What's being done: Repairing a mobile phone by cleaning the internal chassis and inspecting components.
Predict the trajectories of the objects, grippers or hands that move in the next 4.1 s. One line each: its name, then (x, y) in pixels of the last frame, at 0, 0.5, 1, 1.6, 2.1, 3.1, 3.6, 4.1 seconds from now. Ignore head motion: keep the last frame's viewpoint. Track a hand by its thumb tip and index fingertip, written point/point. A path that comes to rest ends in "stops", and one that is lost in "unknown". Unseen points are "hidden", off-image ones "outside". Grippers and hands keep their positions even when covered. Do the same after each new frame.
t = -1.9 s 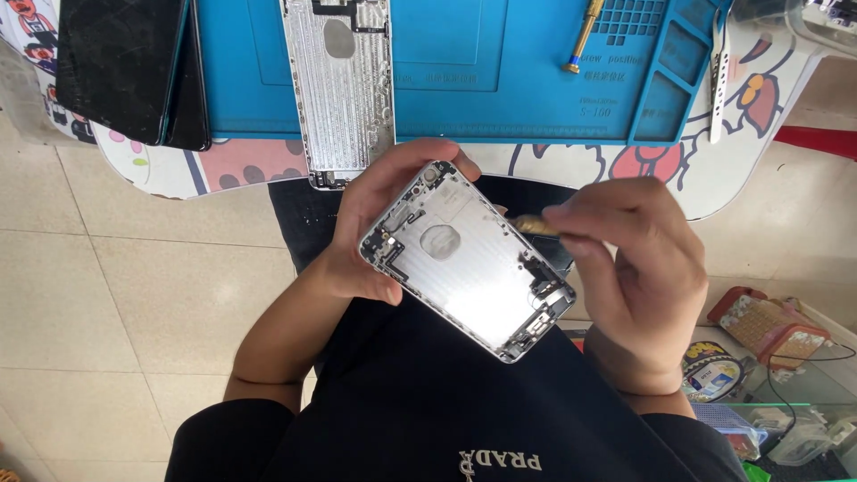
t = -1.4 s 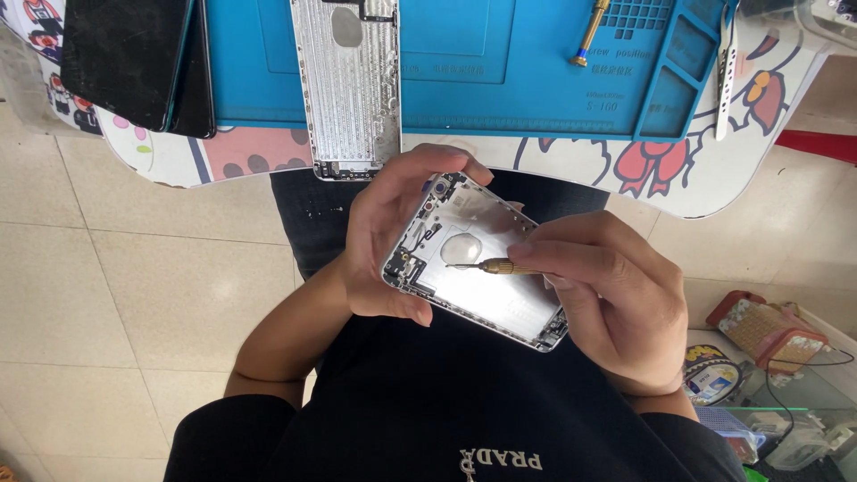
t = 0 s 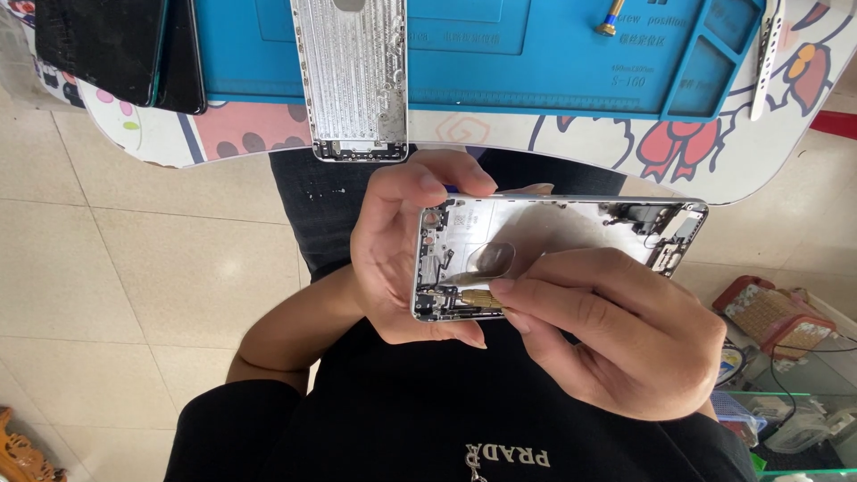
silver phone back housing: (554, 254) (553, 253) (550, 247) (550, 236) (571, 221) (568, 221) (571, 222) (584, 242)
gold precision screwdriver: (493, 299) (491, 296) (488, 283) (498, 270) (524, 259) (513, 253) (509, 253) (521, 285)
left hand: (474, 336)/(438, 189) (475, 332)/(439, 185) (476, 321)/(439, 183) (476, 309)/(439, 168) (494, 295)/(463, 130) (494, 296)/(462, 141) (492, 300)/(449, 149) (505, 324)/(462, 182)
right hand: (512, 298)/(510, 279) (511, 296)/(509, 277) (508, 287)/(505, 269) (515, 289)/(524, 267) (537, 278)/(545, 255) (528, 270)/(534, 250) (523, 269)/(528, 244) (530, 295)/(543, 286)

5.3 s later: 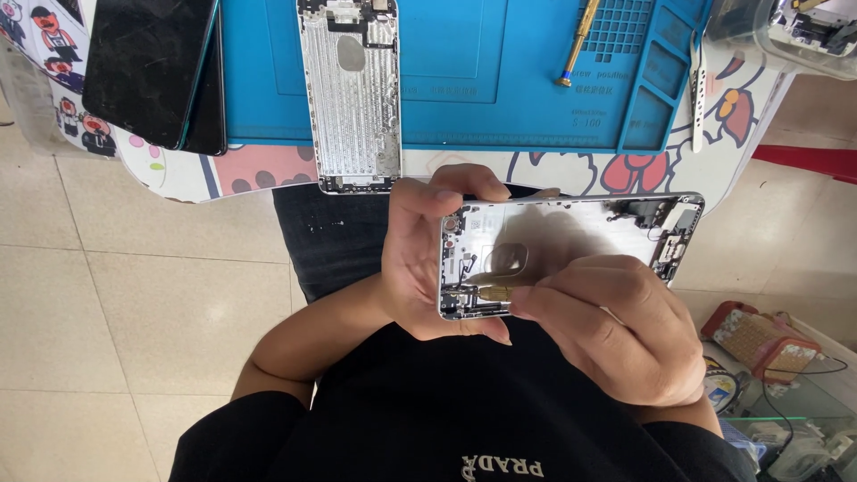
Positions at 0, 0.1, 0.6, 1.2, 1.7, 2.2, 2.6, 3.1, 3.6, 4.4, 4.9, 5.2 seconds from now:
silver phone back housing: (562, 254) (559, 252) (548, 251) (524, 242) (454, 283) (484, 283) (478, 297) (487, 307) (485, 306) (489, 303) stops
gold precision screwdriver: (506, 293) (502, 289) (491, 282) (501, 265) (584, 236) (574, 255) (630, 315) (536, 329) (534, 322) (536, 319) (531, 314) (533, 312)
left hand: (500, 337)/(455, 200) (498, 330)/(449, 194) (493, 327)/(441, 189) (477, 320)/(453, 177) (395, 244)/(510, 181) (454, 245)/(480, 201) (471, 270)/(513, 209) (481, 281)/(530, 214) (480, 279)/(529, 211) (485, 276)/(536, 212) (482, 273)/(531, 208) (482, 271)/(525, 211)
right hand: (522, 297)/(524, 293) (522, 299)/(521, 290) (495, 302)/(507, 277) (511, 268)/(515, 250) (550, 307)/(560, 268) (522, 295)/(542, 284) (571, 297)/(595, 286) (486, 322)/(489, 253) (481, 317)/(486, 247) (487, 316)/(492, 246) (485, 309)/(487, 240) (487, 305)/(490, 239)

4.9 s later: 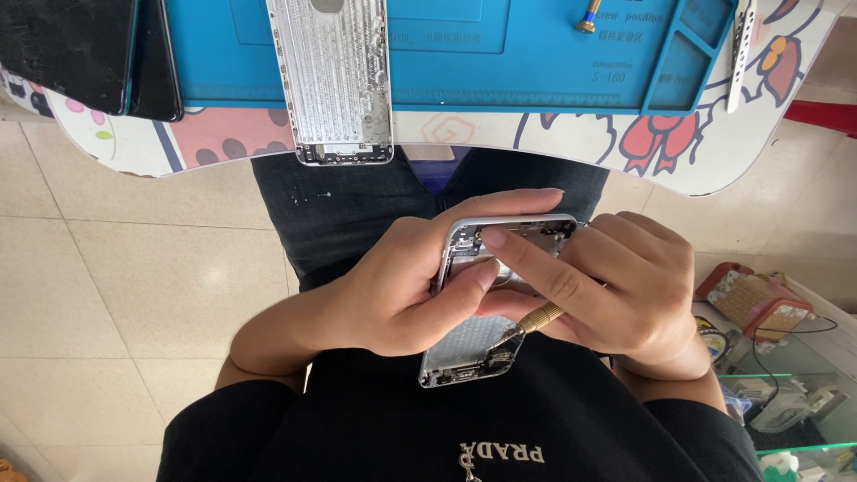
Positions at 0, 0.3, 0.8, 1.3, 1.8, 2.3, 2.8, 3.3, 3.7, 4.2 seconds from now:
silver phone back housing: (493, 300) (493, 299) (495, 297) (493, 296) (494, 295) (495, 283) (527, 272) (582, 278) (582, 276) (585, 269)
gold precision screwdriver: (542, 316) (545, 314) (545, 312) (540, 307) (540, 303) (566, 272) (539, 255) (511, 329) (489, 330) (494, 320)
left hand: (487, 268)/(546, 192) (487, 266)/(539, 197) (488, 265)/(540, 195) (493, 262)/(541, 196) (492, 260)/(548, 183) (497, 252)/(531, 182) (494, 333)/(494, 175) (495, 335)/(459, 250) (510, 339)/(448, 258) (516, 328)/(460, 255)
right hand: (490, 307)/(494, 231) (491, 302)/(497, 230) (493, 305)/(500, 226) (483, 298)/(493, 230) (480, 298)/(499, 222) (511, 285)/(550, 206) (538, 256)/(568, 236) (518, 332)/(536, 311) (503, 365)/(510, 315) (501, 335)/(513, 304)

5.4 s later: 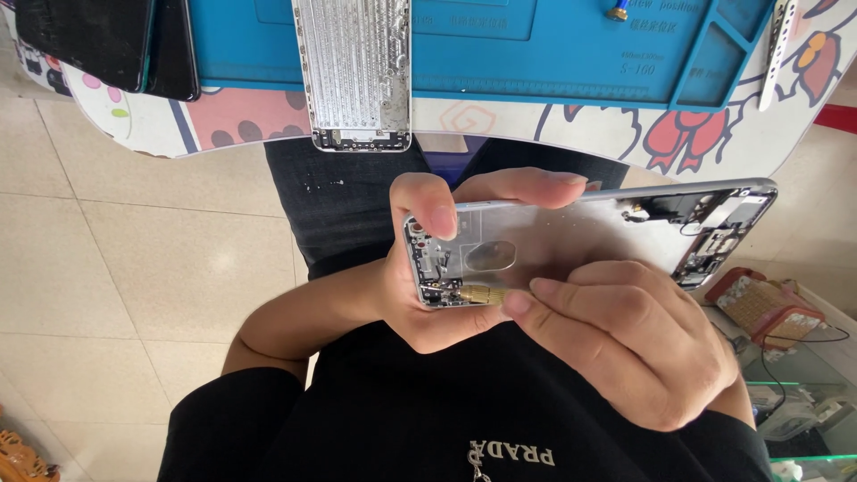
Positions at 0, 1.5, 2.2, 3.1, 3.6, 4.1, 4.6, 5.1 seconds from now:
silver phone back housing: (583, 245) (443, 315) (518, 222) (499, 61) (504, 29) (494, 21) stops
ribbed silver phone back housing: (355, 27) (355, 27) (355, 27) (355, 27) (355, 27) (355, 27) (355, 27) (334, 41)
gold precision screwdriver: (494, 296) (575, 300) (588, 211) (622, 66) (632, 58) (628, 70) (615, 55) (617, 61)
left hand: (515, 303)/(450, 222) (388, 353)/(522, 231) (457, 218)/(493, 146) (477, 151)/(422, 45) (471, 114)/outside (467, 133)/(469, 103) outside (282, 21)/outside
right hand: (521, 311)/(523, 288) (609, 303)/(575, 277) (575, 238)/(556, 200) (610, 67)/(624, 11) (627, 71)/(623, 39) (619, 79)/(622, 40) stops

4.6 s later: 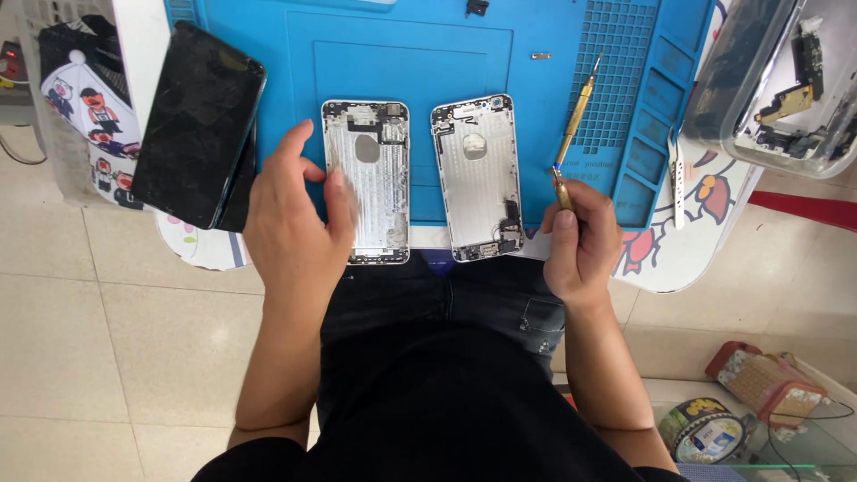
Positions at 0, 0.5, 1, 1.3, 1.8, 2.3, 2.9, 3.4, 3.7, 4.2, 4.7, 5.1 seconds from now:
ribbed silver phone back housing: (367, 181) (362, 192) (419, 270) (424, 322) (424, 352) (429, 364) (439, 326) (465, 301) (470, 314) (471, 331) (468, 304) (474, 302)
gold precision screwdriver: (564, 198) (565, 202) (483, 269) (488, 306) (469, 311) (474, 322) (525, 333) (458, 344) (469, 351) (449, 353) (436, 351) (445, 354)
left hand: (336, 172)/(303, 132) (328, 187)/(319, 141) (368, 286)/(367, 239) (349, 355)/(394, 231) (332, 438)/(414, 236) (383, 438)/(427, 295) (443, 389)/(368, 301) (467, 399)/(377, 311) (440, 461)/(380, 323) (364, 296)/(448, 269) (398, 272)/(451, 273) (407, 270)/(453, 265)
right hand: (567, 211)/(565, 187) (568, 212)/(565, 188) (479, 292)/(471, 254) (489, 321)/(469, 305) (471, 326)/(451, 321) (481, 339)/(460, 336) (520, 325)/(525, 308) (468, 350)/(476, 336) (480, 354)/(489, 341) (459, 364)/(463, 342) (452, 364)/(447, 344) (462, 372)/(454, 350)

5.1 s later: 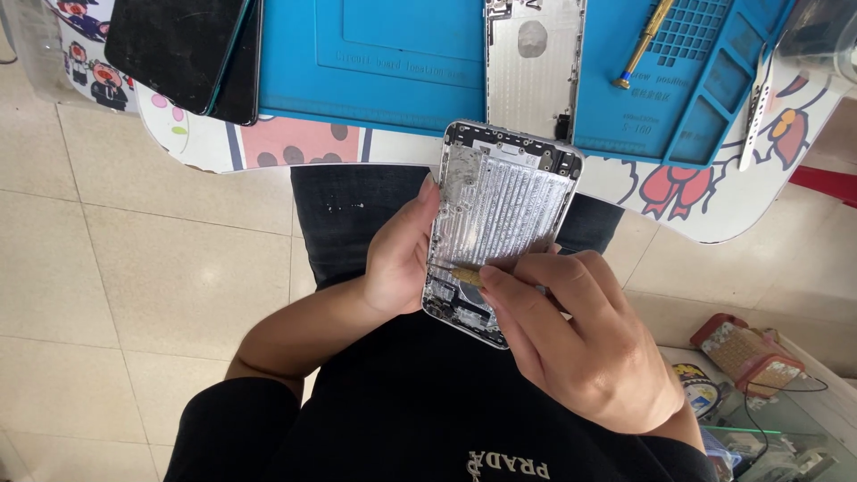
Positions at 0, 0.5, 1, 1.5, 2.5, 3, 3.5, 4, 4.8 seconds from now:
ribbed silver phone back housing: (498, 233) (492, 222) (494, 219) (493, 217) (497, 212) (509, 224) (486, 200) (492, 206) (491, 209)
gold precision screwdriver: (475, 277) (484, 273) (479, 265) (480, 266) (485, 262) (487, 264) (476, 265) (486, 270) (484, 270)
left hand: (426, 187)/(481, 184) (425, 175)/(479, 165) (424, 170)/(478, 162) (425, 169)/(481, 160) (429, 164)/(487, 158) (444, 175)/(504, 173) (406, 152)/(508, 147) (414, 156)/(519, 158) (417, 155)/(518, 156)
right hand: (493, 301)/(489, 272) (510, 297)/(503, 268) (498, 289)/(493, 263) (503, 288)/(495, 262) (509, 286)/(502, 260) (511, 294)/(498, 256) (511, 292)/(491, 260) (517, 289)/(508, 270) (507, 287)/(507, 271)

